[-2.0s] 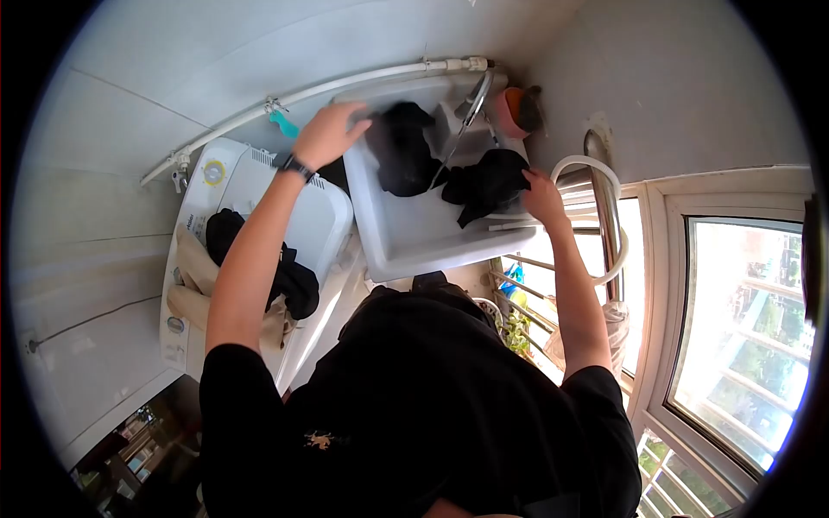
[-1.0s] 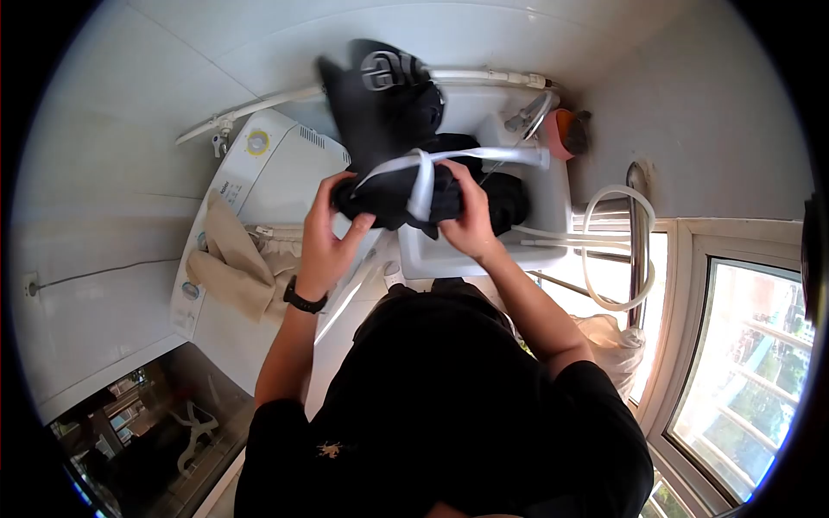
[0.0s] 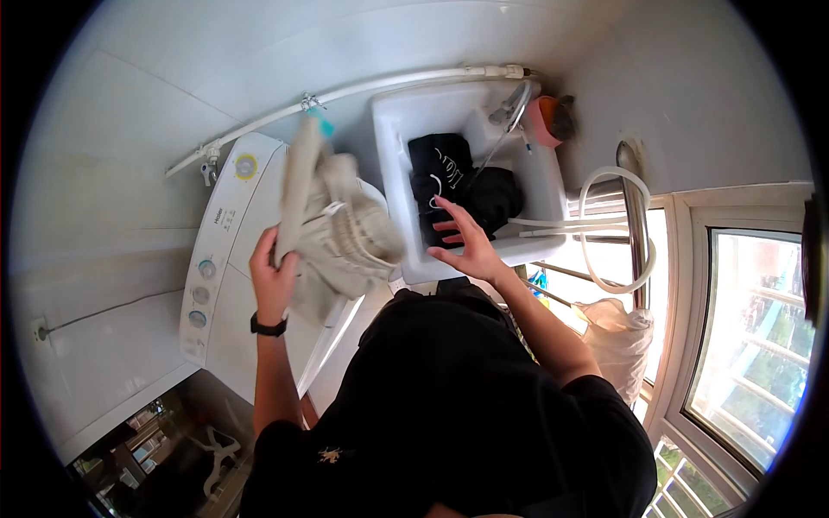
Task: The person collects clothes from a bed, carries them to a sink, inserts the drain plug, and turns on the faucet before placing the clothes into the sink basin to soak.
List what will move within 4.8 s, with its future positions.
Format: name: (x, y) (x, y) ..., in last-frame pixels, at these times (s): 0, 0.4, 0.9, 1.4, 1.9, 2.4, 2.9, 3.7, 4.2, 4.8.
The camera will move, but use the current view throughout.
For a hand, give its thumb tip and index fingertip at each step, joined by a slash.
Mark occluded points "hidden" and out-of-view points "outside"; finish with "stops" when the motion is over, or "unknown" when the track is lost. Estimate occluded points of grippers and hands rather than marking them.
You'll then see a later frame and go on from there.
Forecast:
beige shorts: (330, 227) (435, 159) (442, 175) stops
left hand: (290, 254)/(285, 226) (412, 154)/(409, 134) (414, 249)/(415, 247) (427, 253)/(428, 248) (409, 247)/(408, 232) (398, 244)/(399, 226) (400, 243)/(396, 237) (500, 170)/(498, 155) (496, 168)/(493, 155) (444, 202)/(438, 199)
right hand: (435, 253)/(439, 200) (470, 194)/(472, 175) (503, 260)/(501, 250) (484, 250)/(481, 241) (484, 272)/(486, 264) (497, 276)/(499, 268) (496, 281)/(496, 276) (494, 279)/(498, 270) stops

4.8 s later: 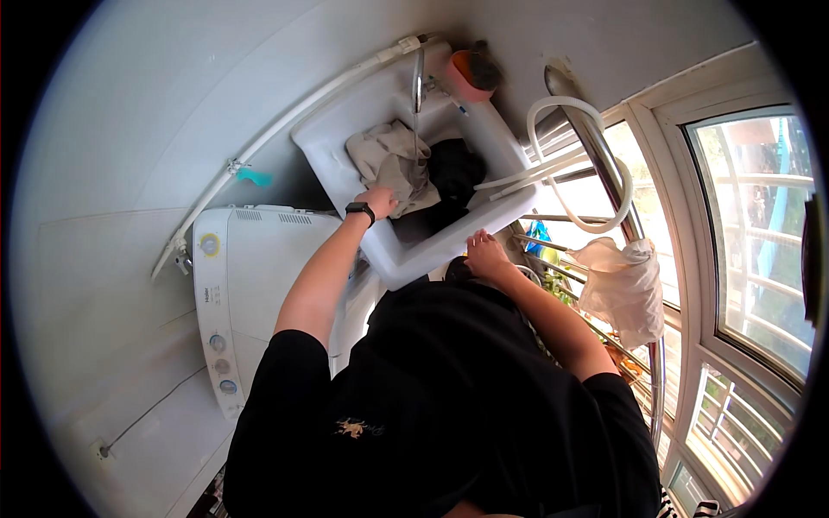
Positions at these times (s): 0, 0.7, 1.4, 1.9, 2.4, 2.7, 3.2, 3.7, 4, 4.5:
left hand: (395, 201)/(389, 200) (352, 228)/(330, 183) stops
right hand: (469, 261)/(474, 240) (466, 260)/(474, 244) (401, 162)/(404, 163) (386, 113)/(385, 127) (383, 109)/(371, 124) (381, 109)/(366, 124) (401, 151)/(399, 160) (445, 221)/(449, 214) (442, 220)/(442, 197) (443, 220)/(442, 194)

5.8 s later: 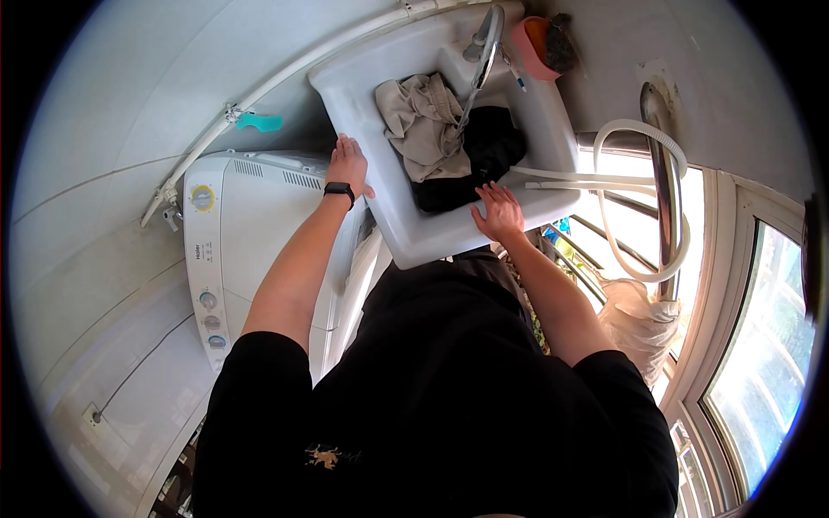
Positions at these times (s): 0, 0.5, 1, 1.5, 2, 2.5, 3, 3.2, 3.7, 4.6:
right hand: (475, 207)/(481, 187) (475, 207)/(481, 189) (476, 207)/(482, 190) (476, 207)/(481, 190) (477, 207)/(481, 189) (477, 207)/(481, 189) (498, 119)/(483, 127) (484, 88)/(459, 99) (455, 68)/(427, 78) (466, 168)/(467, 161)

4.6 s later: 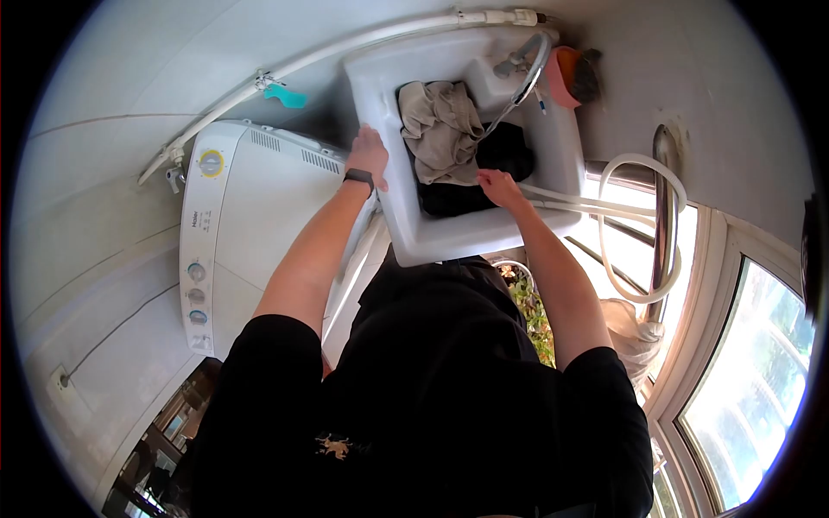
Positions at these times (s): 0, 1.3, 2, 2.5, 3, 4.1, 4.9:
right hand: (479, 177)/(480, 171) (478, 140)/(477, 135) (482, 141)/(481, 138) (520, 115)/(496, 122) (511, 106)/(485, 117) (446, 158)/(447, 158) (513, 159)/(510, 152)

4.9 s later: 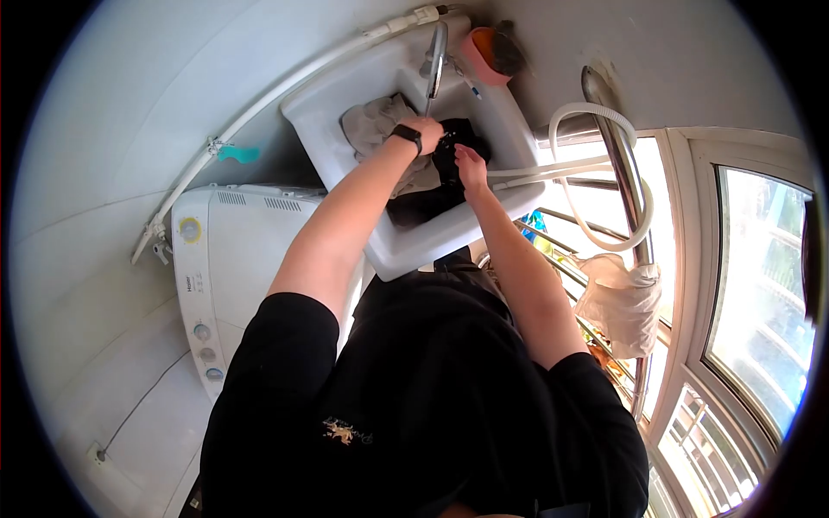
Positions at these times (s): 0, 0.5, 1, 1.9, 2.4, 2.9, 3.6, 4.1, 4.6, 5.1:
left hand: (433, 138)/(431, 139) (410, 118)/(424, 124) (407, 104)/(426, 109) (353, 108)/(361, 106) (414, 102)/(429, 109) (407, 89)/(429, 90) (398, 180)/(403, 183) (374, 221)/(366, 187) (357, 232)/(340, 183) (358, 232)/(342, 183)
right hand: (460, 150)/(455, 145) (431, 114)/(415, 118) (437, 103)/(422, 111) (389, 100)/(382, 100) (441, 105)/(426, 110) (443, 84)/(424, 90) (458, 175)/(451, 178) (460, 224)/(464, 208) (465, 239)/(480, 216) (466, 241)/(480, 218)

